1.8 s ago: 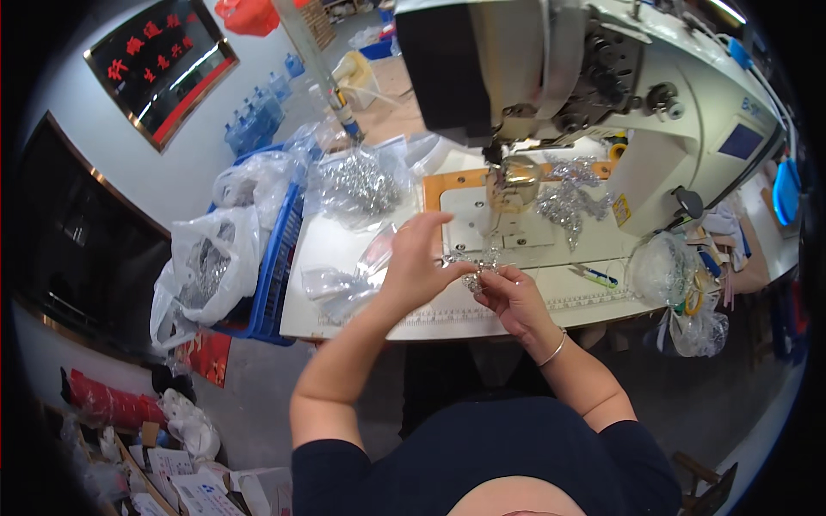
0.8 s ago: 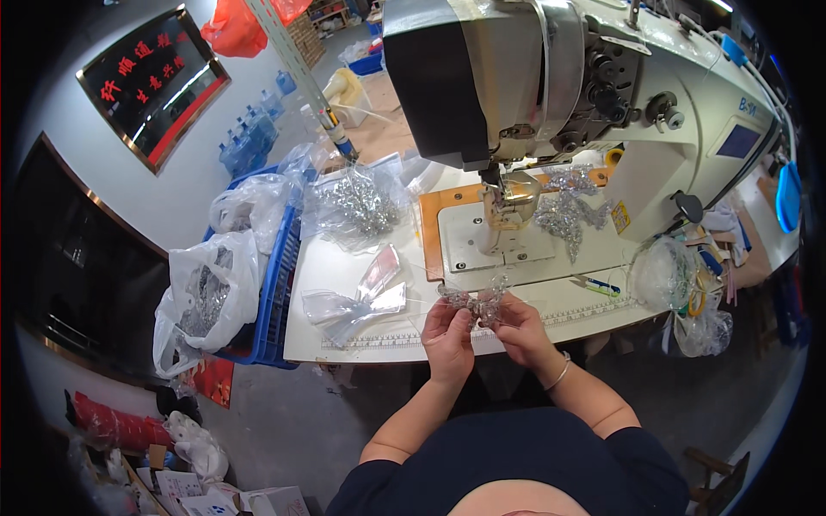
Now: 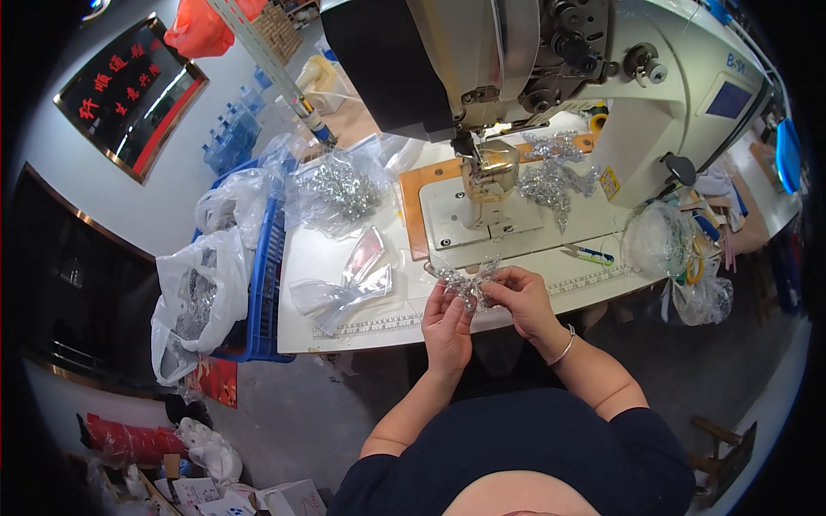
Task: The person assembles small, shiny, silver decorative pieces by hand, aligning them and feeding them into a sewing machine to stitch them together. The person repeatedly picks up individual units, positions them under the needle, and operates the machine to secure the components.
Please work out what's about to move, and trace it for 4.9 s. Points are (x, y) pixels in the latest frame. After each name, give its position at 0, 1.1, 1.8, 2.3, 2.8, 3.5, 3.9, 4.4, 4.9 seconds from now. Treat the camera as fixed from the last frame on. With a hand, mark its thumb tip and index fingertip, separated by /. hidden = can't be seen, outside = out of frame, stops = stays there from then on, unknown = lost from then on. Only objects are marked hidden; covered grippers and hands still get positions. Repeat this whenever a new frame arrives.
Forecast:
silver rhinestone butterfly on clear plastic bow: (467, 284) (467, 296) (479, 318) (481, 322) (482, 313) (464, 289) (454, 284) (457, 276) (457, 276)
left hand: (456, 300)/(446, 276) (453, 319)/(444, 283) (440, 303)/(478, 294) (372, 301)/(474, 297) (475, 323)/(480, 294) (460, 293)/(447, 281) (453, 290)/(440, 280) (460, 282)/(446, 275) (463, 282)/(450, 276)
right hand: (487, 286)/(487, 282) (490, 295)/(493, 284) (507, 317)/(502, 328) (507, 320)/(504, 331) (508, 321)/(493, 330) (491, 297)/(487, 280) (473, 301)/(473, 286) (474, 285)/(475, 276) (475, 288)/(476, 273)

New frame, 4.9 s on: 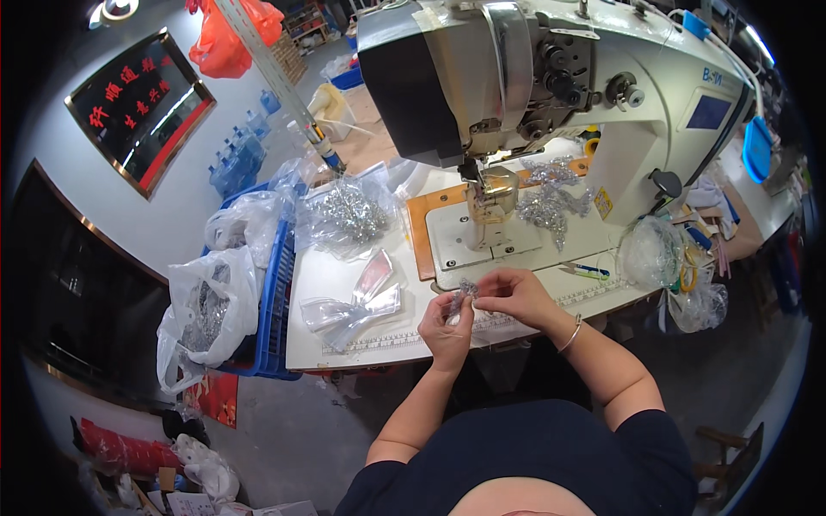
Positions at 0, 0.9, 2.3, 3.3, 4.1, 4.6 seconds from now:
silver rhinestone butterfly on clear plastic bow: (463, 294) (485, 267) (481, 195) (485, 200) (485, 307) (482, 307)
green and blue thread snips: (586, 271) (586, 271) (586, 271) (586, 271) (594, 263) (504, 305)
left hand: (469, 300)/(456, 294) (481, 277)/(468, 253) (461, 189)/(460, 183) (468, 203)/(467, 187) (480, 329)/(496, 328) (482, 333)/(498, 326)
right hand: (480, 304)/(480, 291) (500, 265)/(502, 262) (490, 175)/(493, 173) (498, 194)/(502, 194) (596, 272)/(595, 257) (515, 312)/(514, 294)

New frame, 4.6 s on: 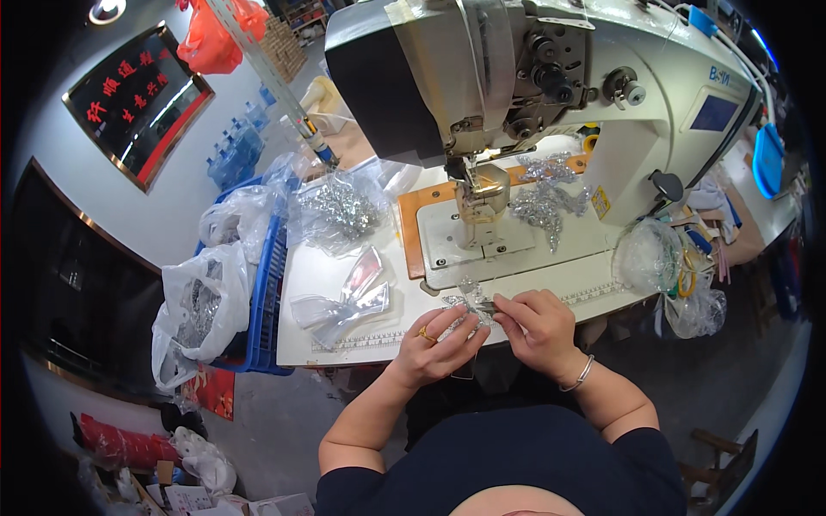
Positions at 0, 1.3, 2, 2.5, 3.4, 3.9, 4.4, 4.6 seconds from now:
silver rhinestone butterfly on clear plastic bow: (469, 310) (459, 297) (476, 300) (450, 277) (486, 325) (480, 292) (468, 292) (471, 292)
green and blue thread snips: (490, 310) (572, 266) (589, 270) stops
left hand: (468, 336)/(484, 330) (449, 305)/(445, 272) (440, 307)/(430, 283) (442, 294)/(432, 267) (474, 342)/(453, 316) (431, 318)/(425, 303) (444, 303)/(441, 296) (448, 300)/(443, 290)
right hand: (502, 316)/(501, 298) (569, 269)/(575, 257) (509, 314)/(496, 311) (519, 299)/(519, 285) (499, 337)/(498, 317) (495, 291)/(497, 289) (485, 291)/(483, 283) (487, 294)/(485, 286)

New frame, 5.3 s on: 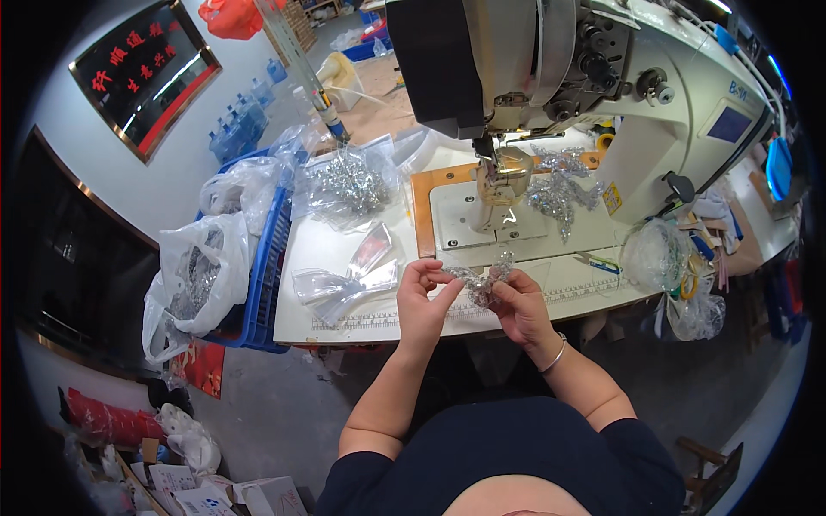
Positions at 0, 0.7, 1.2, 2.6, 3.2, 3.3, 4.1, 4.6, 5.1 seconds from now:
silver rhinestone butterfly on clear plastic bow: (481, 281) (476, 259) (473, 252) (476, 246) (476, 255) (475, 256) (473, 262) (470, 274) (473, 276)
left hand: (460, 283)/(442, 264) (445, 301)/(469, 270) (453, 262)/(455, 244) (461, 264)/(453, 238) (457, 266)/(450, 245) (458, 271)/(448, 247) (453, 270)/(454, 240) (446, 276)/(457, 252) (445, 278)/(458, 255)
right hand: (498, 285)/(500, 278) (492, 266)/(494, 255) (488, 256)/(493, 248) (493, 256)/(496, 247) (488, 267)/(491, 255) (486, 270)/(490, 256) (508, 257)/(514, 237) (485, 271)/(480, 256) (484, 275)/(476, 255)

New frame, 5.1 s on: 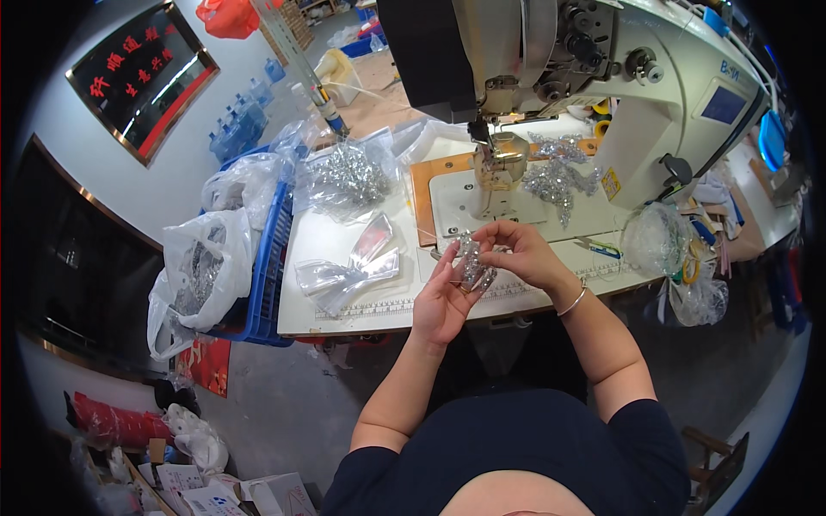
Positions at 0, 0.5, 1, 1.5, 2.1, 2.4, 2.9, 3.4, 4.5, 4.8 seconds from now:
silver rhinestone butterfly on clear plastic bow: (472, 262) (473, 267) (462, 273) (461, 271) (463, 270) (469, 270) (471, 275) (460, 273) (460, 249) (481, 269)
left hand: (445, 264)/(457, 241) (443, 268)/(455, 244) (459, 280)/(446, 257) (449, 279)/(433, 258) (455, 276)/(439, 255) (464, 280)/(453, 256) (480, 286)/(465, 261) (466, 278)/(458, 268) (468, 276)/(471, 258) (451, 309)/(437, 283)
right hand: (483, 260)/(475, 241) (479, 261)/(473, 242) (488, 264)/(491, 231) (499, 271)/(482, 259) (496, 266)/(496, 249) (487, 275)/(499, 249) (482, 273)/(488, 267) (480, 267)/(492, 245) (479, 247)/(474, 251) (499, 255)/(498, 263)

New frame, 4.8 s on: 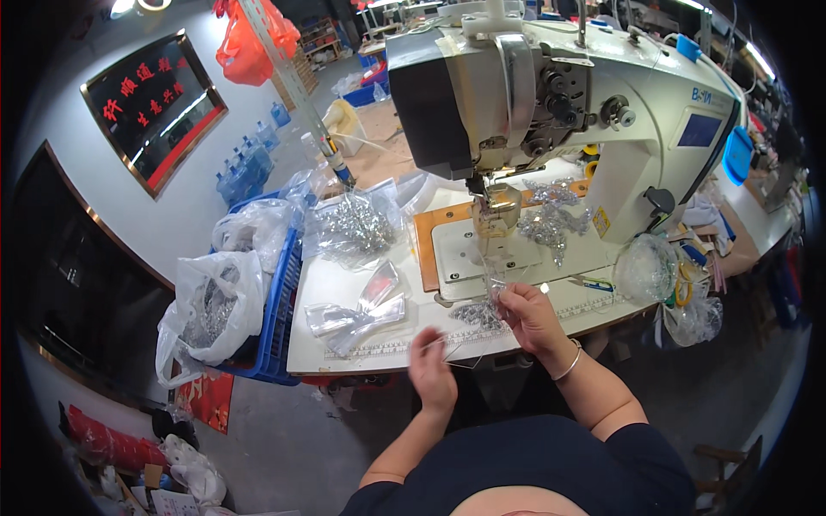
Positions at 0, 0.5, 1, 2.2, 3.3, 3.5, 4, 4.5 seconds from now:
silver rhinestone butterfly on clear plastic bow: (483, 308) (481, 309) (489, 232) (485, 210) (482, 211) (483, 212) (488, 216) (472, 303)
left hand: (456, 347)/(443, 323) (483, 318)/(471, 280) (484, 226)/(476, 214) (468, 201)/(473, 186) (469, 197)/(473, 186) (467, 198)/(472, 186) (472, 212)/(476, 198) (456, 312)/(451, 295)
right hand: (499, 295)/(499, 302) (499, 297)/(503, 300) (505, 220)/(506, 232) (499, 200)/(506, 202) (497, 199)/(504, 196) (497, 198)/(502, 197) (503, 215)/(510, 202) (593, 291)/(591, 278)

